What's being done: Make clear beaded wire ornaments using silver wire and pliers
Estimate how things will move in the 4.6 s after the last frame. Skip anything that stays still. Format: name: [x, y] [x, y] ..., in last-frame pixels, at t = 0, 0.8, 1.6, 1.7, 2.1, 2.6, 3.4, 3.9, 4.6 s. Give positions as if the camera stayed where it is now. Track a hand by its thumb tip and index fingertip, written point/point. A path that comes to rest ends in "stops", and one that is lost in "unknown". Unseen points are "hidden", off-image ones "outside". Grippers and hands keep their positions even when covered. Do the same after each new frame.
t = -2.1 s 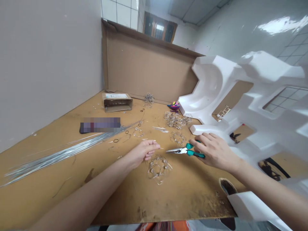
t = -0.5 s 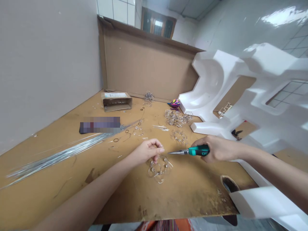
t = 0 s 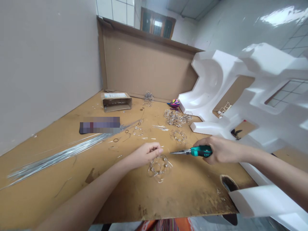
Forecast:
teal-handled needle-nose pliers: [193, 151] [181, 150] [185, 155] [184, 155] [187, 151] [181, 157] [192, 149] stops
short silver wire piece: [163, 149] [160, 148] [162, 152] [162, 152] [159, 144] [160, 145] [164, 153] hidden hidden
left hand: [164, 150]/[158, 157] [163, 146]/[155, 151] [162, 148]/[155, 156] [162, 149]/[155, 156] [160, 142]/[157, 150] [162, 143]/[158, 151] [163, 155]/[159, 160] [161, 162]/[160, 161] [161, 162]/[165, 152]
right hand: [211, 158]/[199, 155] [193, 146]/[184, 141] [200, 161]/[191, 159] [201, 164]/[189, 159] [190, 159]/[192, 155] [181, 161]/[184, 152] [167, 151]/[166, 155] [171, 152]/[169, 154] [168, 157]/[167, 161]

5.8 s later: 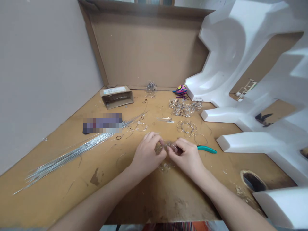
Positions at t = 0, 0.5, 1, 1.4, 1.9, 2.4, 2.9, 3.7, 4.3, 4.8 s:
clear beaded wire ring ornament: [166, 158] [165, 158] [164, 160] [163, 159] [162, 160] [163, 163] [163, 165] [163, 167] [166, 159] [168, 150]
left hand: [161, 149]/[163, 148] [161, 147]/[163, 147] [162, 142]/[163, 146] [163, 142]/[162, 145] [162, 143]/[161, 147] [163, 148]/[162, 151] [161, 150]/[160, 153] [167, 153]/[170, 151] [164, 143]/[161, 146] [160, 141]/[159, 143]
right hand: [170, 148]/[175, 155] [172, 147]/[174, 154] [171, 147]/[175, 154] [170, 147]/[174, 151] [176, 145]/[175, 151] [171, 152]/[173, 159] [169, 155]/[172, 161] [172, 151]/[171, 155] [176, 141]/[178, 148] [174, 150]/[175, 148]

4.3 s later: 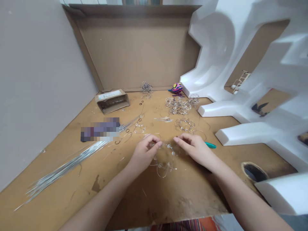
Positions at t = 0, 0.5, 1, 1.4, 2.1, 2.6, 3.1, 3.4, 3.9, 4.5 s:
clear beaded wire ring ornament: [166, 159] [168, 150] [171, 148] [172, 153] [173, 154] [175, 156] [175, 157] [175, 157] [173, 156] [167, 160]
left hand: [162, 143]/[160, 146] [158, 141]/[158, 143] [162, 143]/[160, 143] [163, 144]/[164, 143] [164, 146]/[168, 146] [164, 152]/[168, 157] [163, 155]/[164, 163] [168, 150]/[167, 152] [167, 146]/[165, 144] [162, 144]/[163, 142]
right hand: [175, 140]/[177, 146] [173, 149]/[174, 147] [173, 147]/[173, 146] [177, 146]/[175, 146] [177, 148]/[172, 150] [175, 149]/[170, 152] [177, 150]/[172, 153] [177, 150]/[172, 153] [178, 149]/[174, 150] [175, 148]/[172, 151]

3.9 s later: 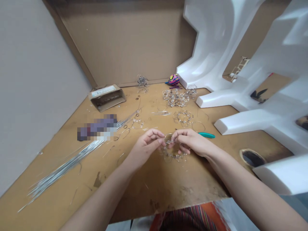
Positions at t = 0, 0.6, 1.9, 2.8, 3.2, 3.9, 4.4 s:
teal-handled needle-nose pliers: [199, 136] [199, 136] [199, 136] [192, 137] [207, 133] [204, 150] [205, 154]
clear beaded wire ring ornament: [172, 148] [166, 153] [163, 158] [167, 170] [166, 165] stops
right hand: [177, 142]/[173, 142] [174, 141]/[171, 144] [175, 149]/[173, 147] [203, 148]/[196, 136] [221, 144]/[201, 143] [232, 163]/[209, 151] [230, 164]/[209, 154]

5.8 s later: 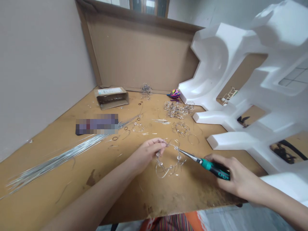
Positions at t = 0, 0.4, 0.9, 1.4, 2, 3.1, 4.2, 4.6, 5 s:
teal-handled needle-nose pliers: [204, 164] [205, 160] [198, 159] [197, 158] [194, 157] [194, 159] [183, 154] [185, 156] [185, 156]
clear beaded wire ring ornament: [169, 160] [166, 157] [165, 154] [165, 154] [167, 159] [169, 160] [166, 156] [164, 152] [163, 150]
left hand: [167, 144]/[165, 150] [166, 142]/[163, 152] [166, 143]/[166, 152] [165, 144]/[168, 152] [165, 143]/[162, 156] [164, 141]/[162, 154] [162, 137]/[167, 146] [160, 135]/[163, 145] [160, 138]/[167, 143]
right hand: [221, 179]/[206, 168] [220, 175]/[206, 159] [209, 170]/[202, 154] [205, 167]/[200, 152] [204, 166]/[199, 152] [205, 170]/[201, 156] [185, 158]/[183, 147] [175, 141]/[170, 136] [172, 143]/[171, 145]

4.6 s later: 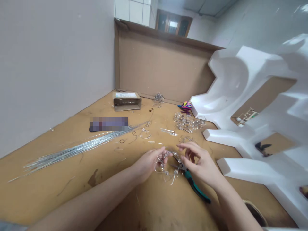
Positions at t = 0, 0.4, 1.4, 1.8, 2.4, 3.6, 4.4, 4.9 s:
clear beaded wire ring ornament: [169, 167] [168, 164] [172, 164] [171, 166] [172, 168] [173, 160] [179, 157] [180, 156]
left hand: [167, 147]/[169, 159] [166, 150]/[173, 157] [165, 151]/[164, 152] [165, 157]/[169, 154] [166, 159]/[171, 155] [169, 166]/[175, 149] [173, 170]/[171, 141] [171, 168]/[168, 140]
right hand: [182, 157]/[177, 150] [178, 159]/[176, 160] [177, 152]/[178, 156] [176, 152]/[177, 157] [175, 156]/[171, 155] [177, 168]/[174, 144] [184, 159]/[186, 138] [184, 160]/[186, 139]

